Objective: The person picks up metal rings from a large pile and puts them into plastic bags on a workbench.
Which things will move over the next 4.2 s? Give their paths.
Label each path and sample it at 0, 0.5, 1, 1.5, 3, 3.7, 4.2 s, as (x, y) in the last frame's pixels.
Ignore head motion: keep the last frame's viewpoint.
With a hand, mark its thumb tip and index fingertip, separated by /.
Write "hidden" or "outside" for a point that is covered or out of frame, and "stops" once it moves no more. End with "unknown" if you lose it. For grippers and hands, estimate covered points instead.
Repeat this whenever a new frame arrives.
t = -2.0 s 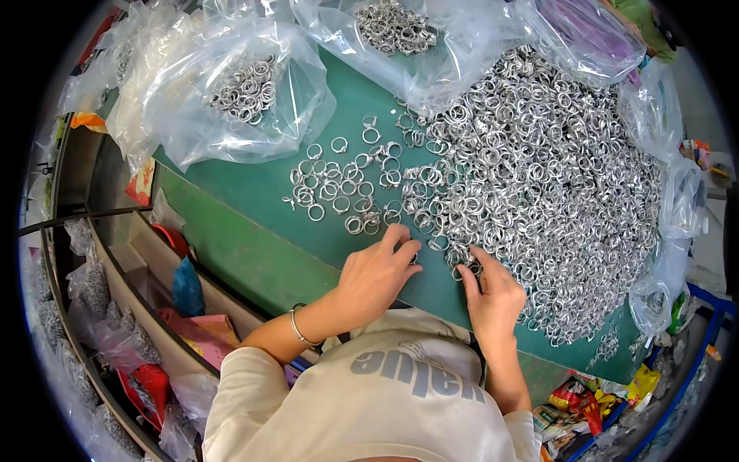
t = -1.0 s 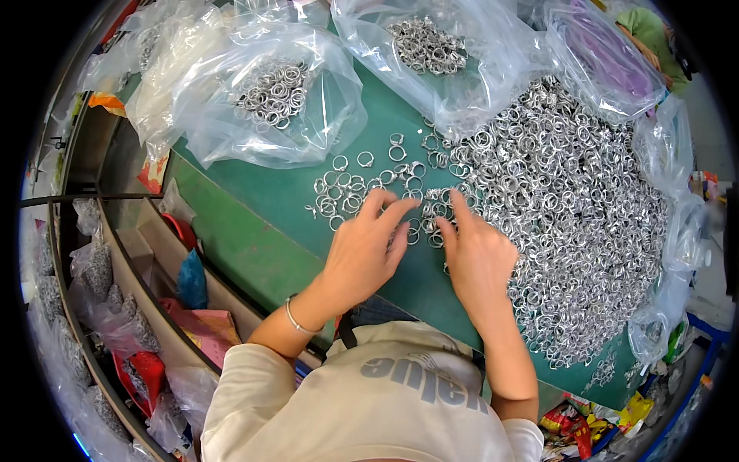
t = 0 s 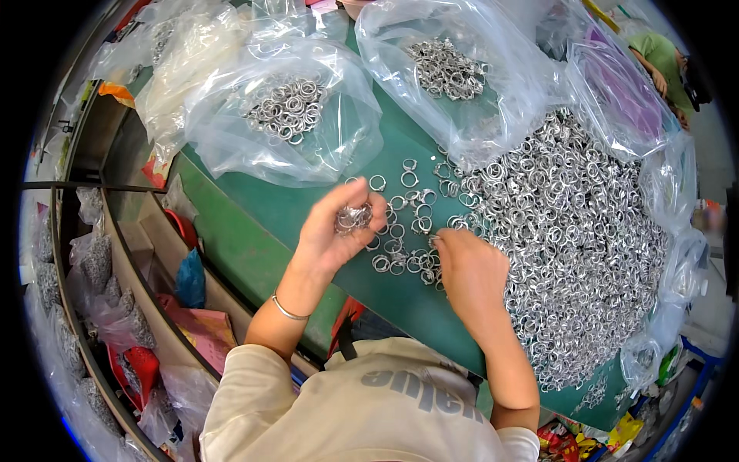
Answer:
handful of silver metal rings: (353, 217) (356, 222) (350, 214) (363, 209) hidden (397, 217) (396, 269)
silver metal ring: hidden (501, 282) (714, 250) (719, 278) hidden hidden hidden
left hand: (357, 180)/(355, 204) (379, 215)/(394, 213) (374, 206)/(389, 202) (393, 201)/(402, 197) (434, 183)/(444, 168) (430, 217)/(436, 215) (420, 229)/(420, 254)
right hand: (443, 239)/(445, 240) (504, 282)/(489, 289) (714, 256)/(706, 252) (717, 281)/(711, 272) (444, 203)/(454, 194) (483, 219)/(481, 208) (469, 216)/(468, 196)

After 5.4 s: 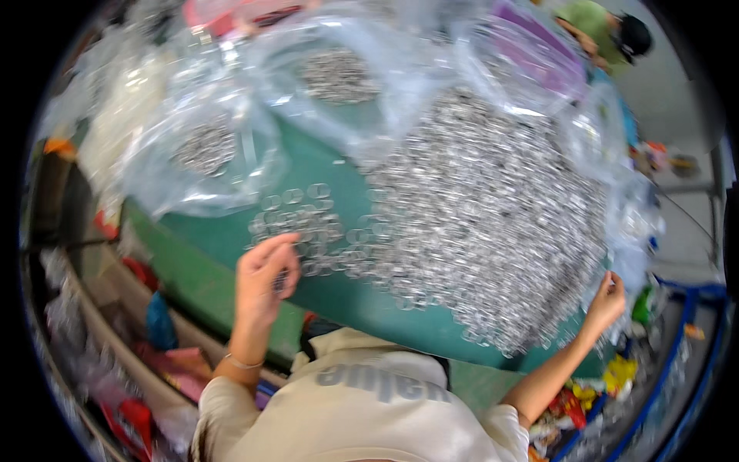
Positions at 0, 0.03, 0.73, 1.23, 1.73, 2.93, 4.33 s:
handful of silver metal rings: (281, 278) (281, 279) (291, 264) (300, 261) (278, 272) (303, 286) (294, 287)
left hand: (283, 247)/(294, 238) (284, 247)/(295, 238) (306, 253)/(301, 236) (312, 251)/(308, 236) (299, 258)/(297, 246) (321, 274)/(316, 262) (311, 283)/(297, 264)
right hand: (605, 275)/(607, 276) (595, 267)/(597, 267) (355, 239)/(364, 233) (329, 221)/(332, 216) (611, 296)/(611, 299) (405, 238)/(404, 222) (354, 266)/(356, 258)

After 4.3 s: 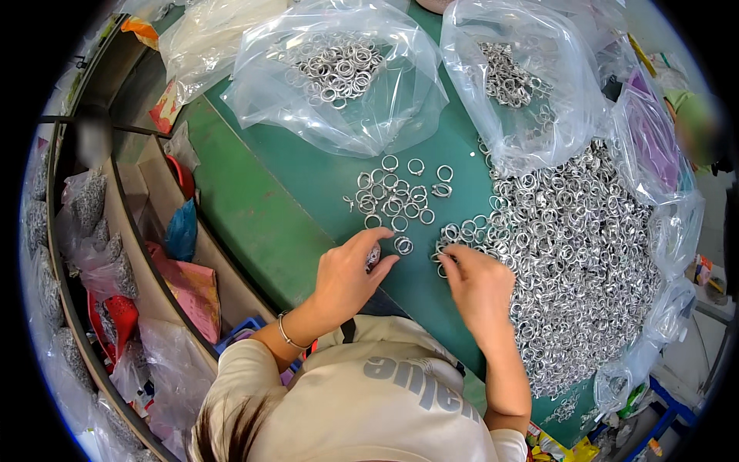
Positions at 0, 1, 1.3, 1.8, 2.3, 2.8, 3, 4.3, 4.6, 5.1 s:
handful of silver metal rings: (373, 256) (380, 265) (370, 260) (358, 245) (367, 252) (353, 238) (362, 240) (354, 241) (347, 229) (353, 235)
left hand: (392, 259)/(388, 234) (399, 264)/(401, 238) (393, 260)/(392, 237) (381, 242)/(374, 219) (386, 250)/(381, 229) (376, 243)/(365, 209) (380, 243)/(372, 211) (378, 236)/(377, 233) (370, 222)/(367, 211) (370, 231)/(365, 215)
right hand: (444, 260)/(450, 252) (438, 254)/(451, 233) (426, 254)/(436, 246) (436, 219)/(431, 208) (442, 222)/(441, 211) (424, 213)/(424, 196) (413, 196)/(412, 177) (391, 208)/(383, 220) (422, 196)/(413, 216) (398, 219)/(403, 211)

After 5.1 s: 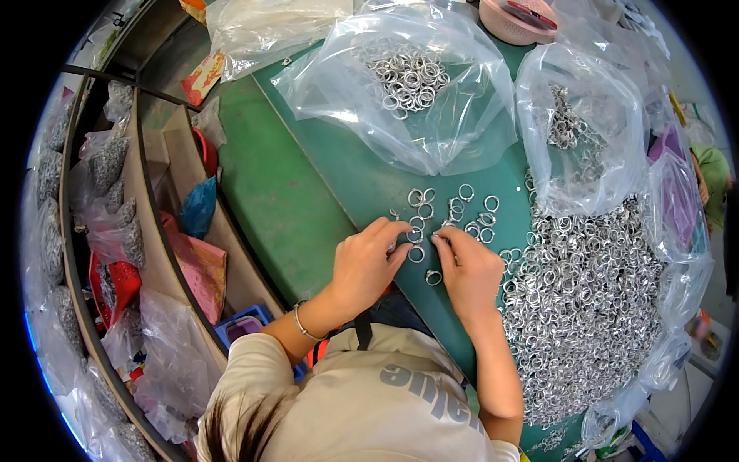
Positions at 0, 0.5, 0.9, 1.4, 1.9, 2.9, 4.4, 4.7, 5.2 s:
handful of silver metal rings: (391, 248) (394, 221) (393, 228) (420, 259) (445, 289) (463, 323) (465, 304) (458, 295) (463, 313)
small bunch of silver rings: hidden hidden hidden hidden (509, 349) (514, 362) (526, 365) (513, 338) (510, 362)
left hand: (408, 246)/(408, 230) (412, 218)/(410, 199) (410, 216)/(411, 210) (461, 296)/(485, 277) (461, 285)/(481, 274) (486, 317)/(492, 321) (475, 306)/(486, 292) (467, 293)/(475, 283) (481, 330)/(495, 308)
right hand: (440, 239)/(445, 232) (522, 279)/(502, 291) (494, 326)/(512, 311) (519, 326)/(528, 315) (497, 328)/(509, 321) (507, 349)/(502, 337) (541, 350)/(531, 341) (502, 320)/(511, 309) (513, 334)/(508, 327)

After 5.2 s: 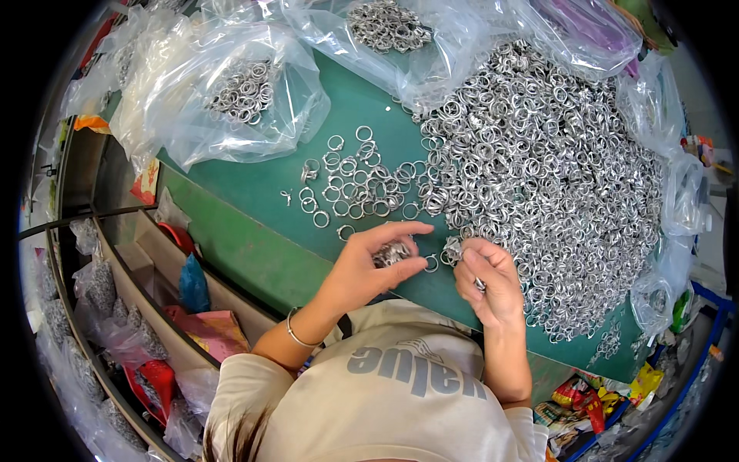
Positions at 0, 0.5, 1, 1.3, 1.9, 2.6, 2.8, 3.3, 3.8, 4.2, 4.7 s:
handful of silver metal rings: (391, 254) (380, 286) (365, 270) (368, 266) (402, 250) (418, 276) (402, 274) (364, 254) (360, 248) (368, 254) (370, 257)
small bunch of silver rings: (479, 283) (474, 280) (476, 251) (486, 245) (464, 273) (453, 264) (454, 266) (423, 238) (392, 212) hidden hidden
left hand: (420, 262)/(427, 234) (394, 255)/(407, 267) (383, 250)/(392, 255) (395, 260)/(400, 241) (408, 251)/(414, 237) (429, 273)/(438, 259) (425, 269)/(431, 255) (387, 247)/(388, 237) (383, 241)/(382, 230) (386, 247)/(388, 229) (388, 250)/(390, 233)
right hand: (465, 251)/(456, 247) (451, 255)/(448, 244) (446, 238)/(447, 234) (465, 225)/(467, 218) (445, 262)/(443, 253) (478, 225)/(448, 220) (473, 227)/(449, 223) (407, 248)/(410, 219) (415, 249)/(409, 221) (441, 215)/(440, 204) (469, 197)/(471, 194)

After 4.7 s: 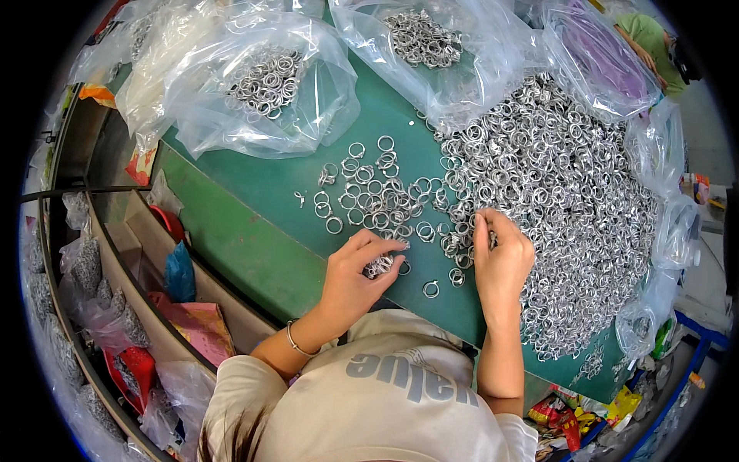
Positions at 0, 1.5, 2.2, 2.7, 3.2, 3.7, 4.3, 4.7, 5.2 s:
handful of silver metal rings: (379, 267) (363, 259) (373, 270) (380, 276) (381, 276) (377, 276) (381, 274) (384, 284) (389, 296)
left hand: (397, 261)/(401, 245) (388, 262)/(394, 254) (401, 268)/(402, 276) (406, 276)/(412, 277) (405, 275)/(411, 277) (402, 274)/(409, 277) (404, 273)/(412, 268) (392, 250)/(427, 248) (399, 263)/(413, 277)
right hand: (480, 218)/(482, 216) (637, 314)/(632, 312) (449, 256)/(442, 243) (447, 197)/(451, 185) (438, 240)/(442, 236) (461, 213)/(465, 198) (445, 254)/(443, 242) (426, 280)/(423, 267) (447, 236)/(457, 226)

